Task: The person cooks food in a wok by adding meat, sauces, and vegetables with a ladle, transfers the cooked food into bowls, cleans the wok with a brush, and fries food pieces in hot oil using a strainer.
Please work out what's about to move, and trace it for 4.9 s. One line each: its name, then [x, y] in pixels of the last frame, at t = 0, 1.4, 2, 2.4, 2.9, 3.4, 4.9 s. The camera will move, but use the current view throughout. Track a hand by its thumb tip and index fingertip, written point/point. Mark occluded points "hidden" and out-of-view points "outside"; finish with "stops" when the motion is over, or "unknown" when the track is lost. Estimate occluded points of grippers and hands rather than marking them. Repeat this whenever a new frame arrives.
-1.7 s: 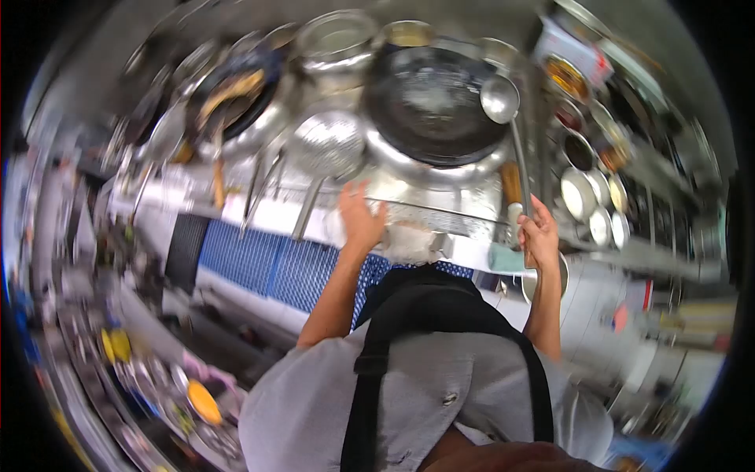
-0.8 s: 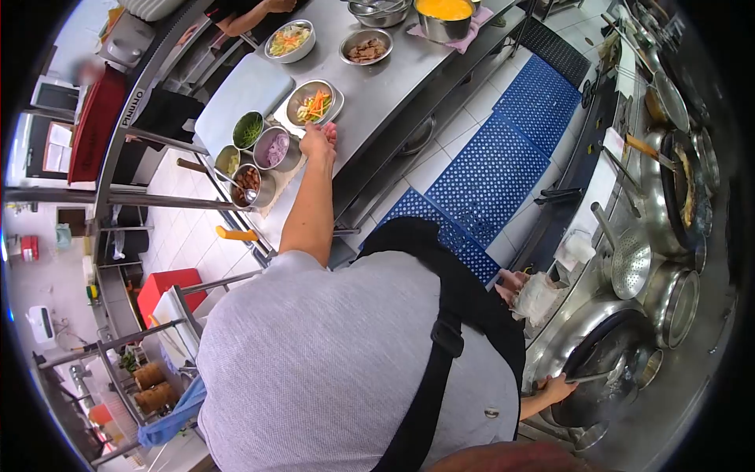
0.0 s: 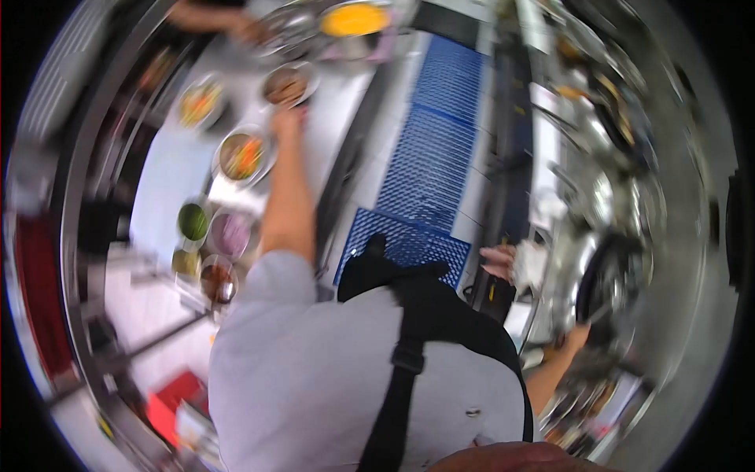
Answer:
long steel ladle with wooden grip: [599, 314] [541, 371] [541, 371] [541, 371] [541, 371] [541, 371] [587, 368]
small steel meat bowl: [289, 85] [641, 287] [651, 251] [389, 83] [280, 103] [280, 103] hidden
translucent squeeze bottle with pale cap: hidden [569, 430] [601, 421] [605, 352] [582, 434] [568, 431] [568, 431]
left hand: [295, 102]/[299, 108] [627, 268]/[625, 265] [632, 238]/[628, 237] [434, 104]/[430, 113] [411, 103]/[415, 102] [506, 144]/[508, 135] [513, 205]/[505, 207]
right hand: [576, 320]/[585, 319] [578, 427]/[573, 438] [613, 411]/[618, 419] [607, 346]/[617, 345] [590, 425]/[593, 430] [513, 399]/[512, 401] [555, 353]/[552, 354]

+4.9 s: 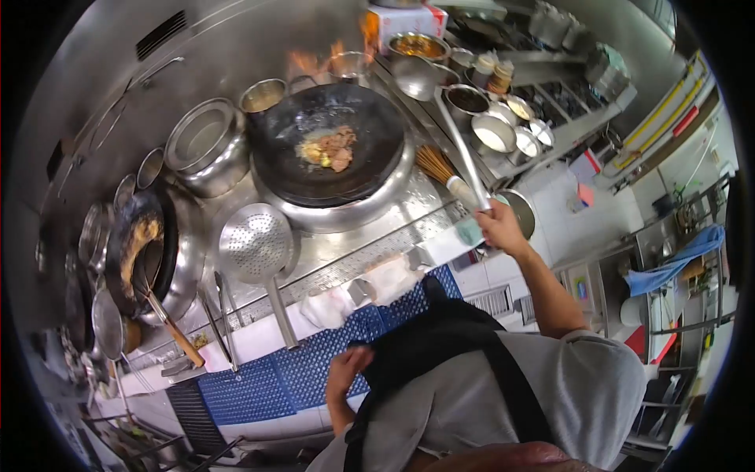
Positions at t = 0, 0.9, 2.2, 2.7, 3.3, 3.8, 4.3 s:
long steel ladle with wooden grip: [458, 142] [533, 238] [414, 146] [438, 132] [511, 132] [509, 125] [369, 160]
left hand: [359, 352]/[364, 352] [481, 178]/[477, 167] [435, 184]/[431, 181] [419, 139]/[401, 138] [382, 175]/[370, 191] stops
right hand: [476, 214]/[477, 213] [529, 273]/[535, 263] [454, 196]/[446, 176] [486, 169]/[475, 149] [535, 172]/[530, 155] [530, 166]/[523, 154] [415, 192]/[404, 174]

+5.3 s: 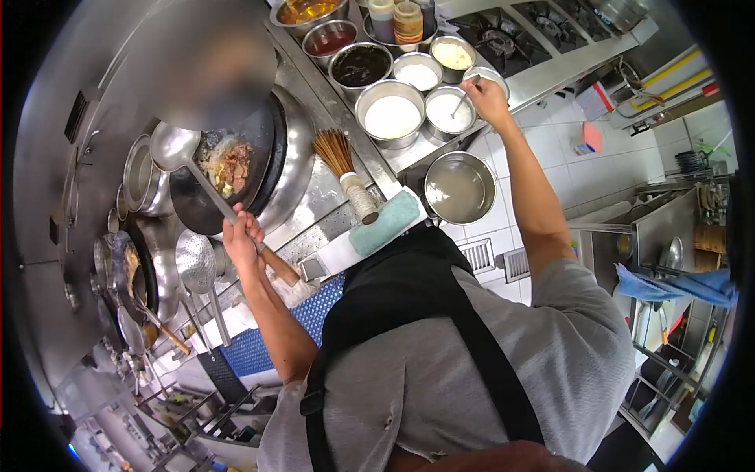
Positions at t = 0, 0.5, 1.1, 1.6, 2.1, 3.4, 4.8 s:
long steel ladle with wooden grip: [216, 198] [357, 139] [359, 124] [394, 108] [399, 105] [321, 95] [342, 35]
orange-brown sauce squeeze bottle: [408, 25] [408, 25] [408, 25] [408, 25] [408, 25] [355, 11] [400, 18]
small steel seasoning spoon: [462, 99] [465, 85] [437, 74] [461, 55] [470, 60] [466, 99] [466, 99]
left hand: [238, 213]/[240, 207] [353, 202]/[358, 183] [362, 176]/[367, 162] [389, 157]/[398, 147] [398, 152]/[403, 143] [334, 123]/[340, 117] [352, 58]/[359, 54]
right hand: [465, 84]/[471, 86] [499, 74]/[489, 77] [459, 60]/[451, 64] [482, 49]/[476, 51] [494, 53]/[487, 53] [367, 21]/outside [418, 21]/[419, 2]

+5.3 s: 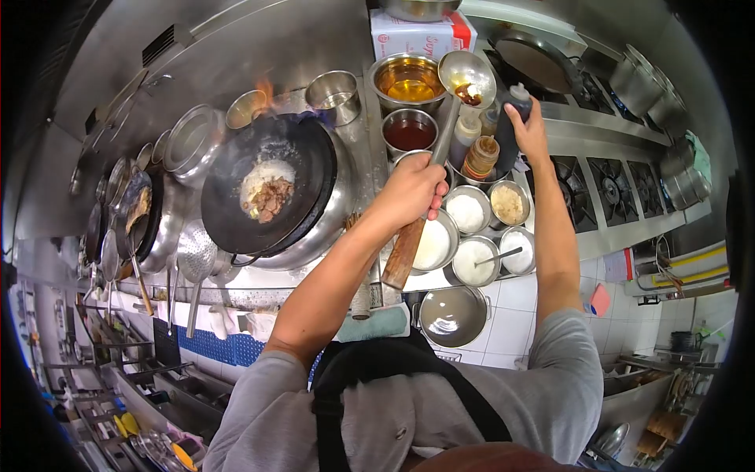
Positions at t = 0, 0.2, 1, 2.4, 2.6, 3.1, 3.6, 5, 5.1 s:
long steel ladle with wooden grip: [444, 144] [448, 142] [452, 139] [423, 131] [419, 134] [396, 153] [290, 218] [229, 273] [240, 264]
dark sauce squeeze bottle: [512, 124] [516, 127] [515, 126] [501, 146] [501, 146] hidden hidden hidden hidden
dark sauce squeeze bottle with bluish top: [490, 122] [490, 122] hidden [485, 91] [478, 97] [482, 90] hidden hidden hidden
left hand: [443, 174]/[449, 171] [450, 167]/[453, 171] [454, 166]/[458, 166] [427, 156]/[431, 156] [424, 158]/[428, 160] [400, 172]/[411, 172] [309, 223]/[312, 233] [230, 278]/[234, 278] [231, 285]/[235, 285]
right hand: [506, 107]/[523, 96] [494, 99]/[510, 85] [499, 106]/[514, 88] [481, 102]/[490, 76] [481, 111]/[481, 82] [480, 107]/[482, 83] [460, 112]/[461, 94] [259, 320]/[259, 294] [269, 314]/[269, 288]

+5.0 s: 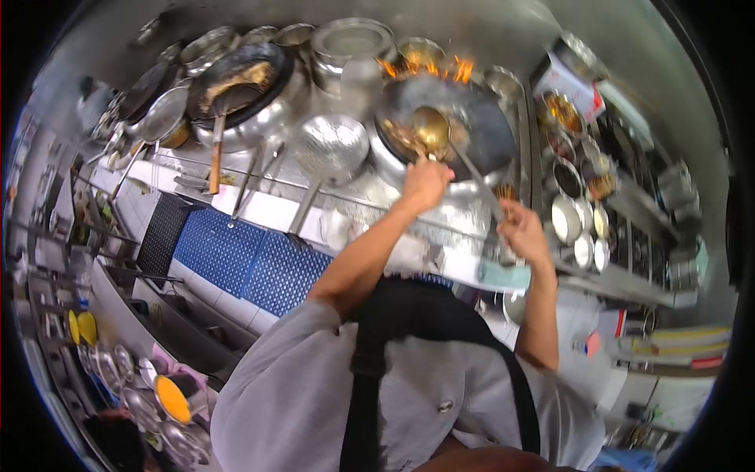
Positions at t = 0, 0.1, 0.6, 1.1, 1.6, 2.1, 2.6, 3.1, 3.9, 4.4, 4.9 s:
long steel ladle with wooden grip: [472, 171] [490, 169] [470, 173] [483, 160] [495, 169] [504, 169] [472, 163] [477, 171] [503, 170] [480, 96] hidden
black wok: [446, 127] [446, 128] [442, 125] [445, 127] [439, 149] [441, 139] [444, 125] [442, 125] [445, 138] [442, 122] [443, 122]
left hand: [451, 178]/[444, 181] [450, 185]/[444, 188] [452, 186]/[446, 188] [455, 187]/[449, 190] [462, 207]/[456, 212] [451, 206]/[446, 207] [451, 192]/[451, 179] [455, 174]/[448, 176] [461, 208]/[453, 210] [455, 174]/[452, 172] [327, 341]/[324, 349]
right hand: [497, 225]/[496, 203] [506, 223]/[508, 201] [501, 200]/[492, 203] [500, 206]/[499, 183] [527, 230]/[523, 203] [518, 230]/[522, 207] [481, 206]/[485, 187] [497, 215]/[497, 191] [514, 235]/[520, 212] [482, 147]/[486, 136] [447, 57]/[450, 58]

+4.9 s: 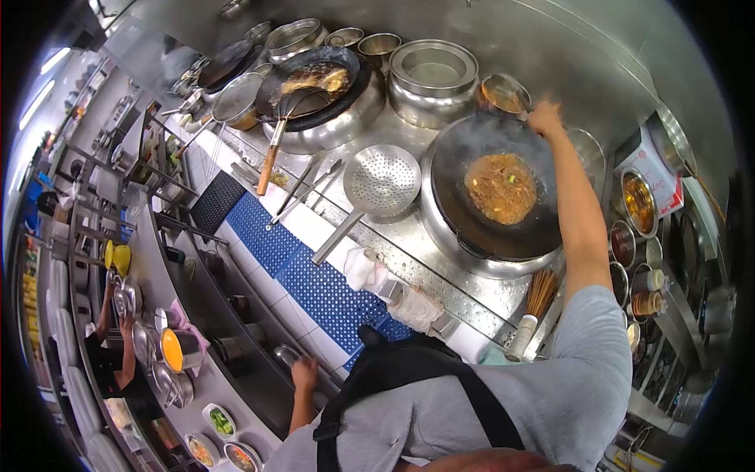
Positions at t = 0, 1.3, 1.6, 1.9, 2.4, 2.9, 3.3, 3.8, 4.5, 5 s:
long steel ladle with wooden grip: hidden [371, 280] [395, 356] [416, 381] [367, 291] [388, 203] [533, 330] [579, 391] [585, 389] [588, 397]
perforated steel strainer: [380, 185] [380, 185] [380, 185] [379, 186] [372, 175] [346, 167] [378, 182] [396, 196] stops
left hand: [318, 360]/[314, 364] [314, 368]/[313, 372] [311, 308]/[322, 313] [331, 236]/[339, 246] [324, 234]/[320, 239] [313, 236]/[306, 235] [328, 241]/[330, 240] [535, 367]/[549, 355] [552, 370]/[568, 353] [552, 373]/[565, 360]
right hand: [525, 114]/[529, 114] [401, 314]/[396, 314] [410, 409]/[411, 399] [413, 432]/[424, 413] [375, 338]/[387, 312] [393, 275]/[405, 249] [474, 385]/[484, 372] [533, 441]/[555, 429] [551, 445]/[568, 429] [570, 443]/[575, 430]

